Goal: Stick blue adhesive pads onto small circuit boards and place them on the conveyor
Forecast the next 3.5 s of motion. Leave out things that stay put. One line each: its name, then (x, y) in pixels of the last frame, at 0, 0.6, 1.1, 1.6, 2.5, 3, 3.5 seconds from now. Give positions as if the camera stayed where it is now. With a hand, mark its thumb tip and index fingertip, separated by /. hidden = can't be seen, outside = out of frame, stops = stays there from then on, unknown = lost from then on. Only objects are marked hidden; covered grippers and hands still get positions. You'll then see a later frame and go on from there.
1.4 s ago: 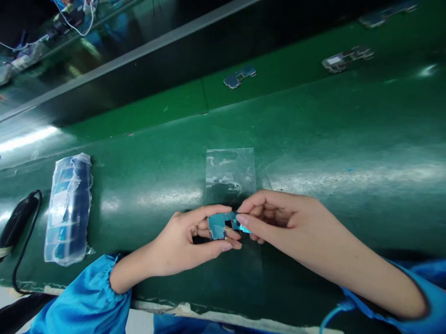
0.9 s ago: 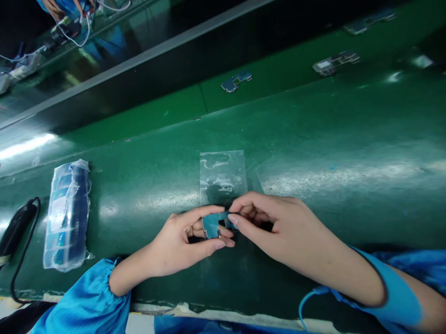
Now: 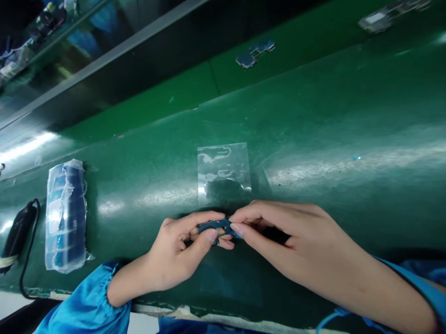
circuit board with blue pad: (219, 229) (219, 226) (217, 224) (215, 223) (201, 113) (200, 67) (195, 55)
left hand: (221, 232)/(228, 218) (220, 227)/(226, 217) (217, 224)/(221, 214) (215, 222)/(219, 211) (201, 109)/(197, 137) (205, 75)/(197, 55) (178, 47)/(171, 42)
right hand: (238, 218)/(234, 236) (243, 216)/(236, 222) (223, 228)/(220, 223) (228, 225)/(211, 214) (303, 95)/(298, 81) unknown

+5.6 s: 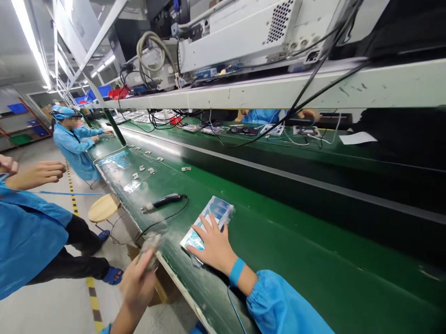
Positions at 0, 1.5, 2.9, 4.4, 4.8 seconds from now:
circuit board with silver shields: hidden (210, 254) (181, 235) outside (319, 333)
plastic bag of blue pad sheets: (209, 225) (238, 260) (220, 237) (217, 233) (217, 233)
sheet of blue adhesive pads: hidden hidden (312, 323) outside outside
right hand: (187, 249)/(191, 229) (240, 264)/(247, 286) (354, 333)/outside outside outside

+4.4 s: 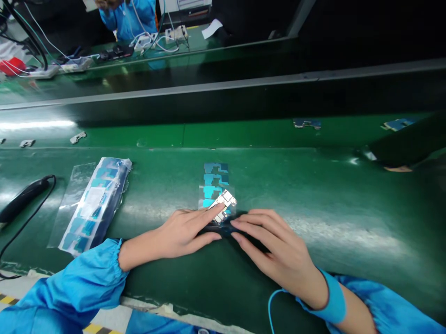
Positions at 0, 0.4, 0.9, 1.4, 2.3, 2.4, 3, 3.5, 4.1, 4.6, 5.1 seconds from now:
circuit board with silver shields: (223, 205) (217, 208) (227, 234) (223, 229) stops
blue adhesive pad: (223, 228) (224, 273) (230, 233) (224, 229) (225, 231) (223, 228) (224, 226) (225, 229) stops
sheet of blue adhesive pads: (216, 197) (217, 212) (220, 197) stops
left hand: (219, 239)/(228, 202) (217, 231)/(221, 207) (222, 248)/(228, 221) (228, 248)/(222, 223) stops
right hand: (238, 231)/(231, 224) (255, 263)/(246, 276) (239, 227)/(246, 233) (236, 225)/(241, 231) (236, 225)/(238, 231) (234, 222)/(238, 230) (236, 220)/(239, 231) (235, 222)/(238, 232) stops

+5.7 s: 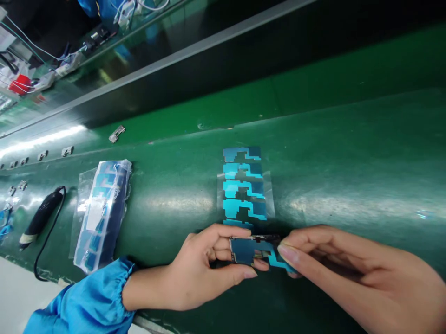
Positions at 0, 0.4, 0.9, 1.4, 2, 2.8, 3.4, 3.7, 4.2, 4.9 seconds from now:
left hand: (261, 282)/(250, 238) (260, 283)/(250, 237) (259, 282)/(251, 238) (260, 284)/(251, 239) (261, 282)/(253, 237) (260, 281)/(254, 237) (259, 282)/(253, 238) (258, 282)/(254, 239) (239, 251)/(252, 240) (239, 250)/(241, 220)
right hand: (277, 246)/(280, 255) (276, 244)/(283, 253) (276, 243)/(280, 250) (274, 244)/(275, 250) (269, 242)/(269, 253) (273, 241)/(272, 251) (271, 237)/(271, 250) (275, 239)/(275, 252) (270, 241)/(270, 254) (273, 244)/(278, 263)

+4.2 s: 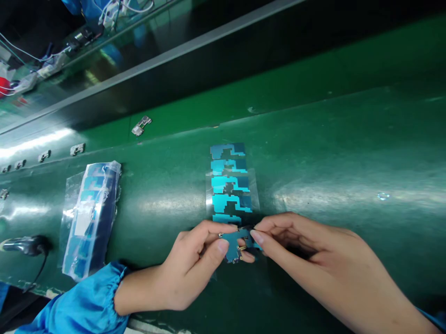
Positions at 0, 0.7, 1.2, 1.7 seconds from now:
left hand: (227, 244)/(239, 233) (226, 242)/(228, 214) (225, 243)/(227, 215) (227, 243)/(235, 215)
right hand: (255, 232)/(255, 244) (258, 235)/(263, 252) (263, 234)/(263, 250) (264, 233)/(265, 248)

